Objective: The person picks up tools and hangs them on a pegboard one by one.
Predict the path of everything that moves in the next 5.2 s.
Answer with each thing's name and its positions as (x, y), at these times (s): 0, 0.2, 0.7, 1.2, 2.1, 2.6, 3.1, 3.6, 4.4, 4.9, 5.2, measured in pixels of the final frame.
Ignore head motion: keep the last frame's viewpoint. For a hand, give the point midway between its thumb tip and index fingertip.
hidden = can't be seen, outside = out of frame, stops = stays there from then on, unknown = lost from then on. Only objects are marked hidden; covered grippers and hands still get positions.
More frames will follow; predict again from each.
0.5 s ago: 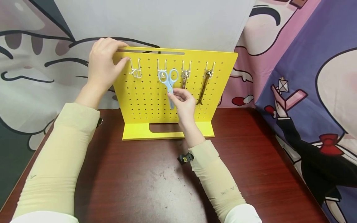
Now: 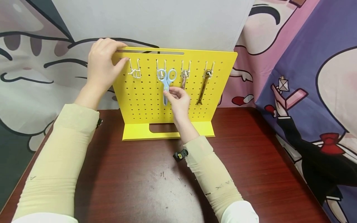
right hand: (165, 89) (165, 90) (167, 94) (175, 109) (199, 138) (206, 146) (207, 150) stops

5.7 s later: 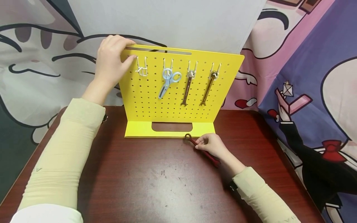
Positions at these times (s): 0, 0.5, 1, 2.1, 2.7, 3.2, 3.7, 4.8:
red combination wrench: (202, 149) (183, 140) (170, 131) (149, 100) (145, 93) (144, 93) (144, 90) (143, 87)
right hand: (196, 147) (178, 139) (165, 127) (144, 94) (141, 88) (140, 86) (140, 84) (144, 85)

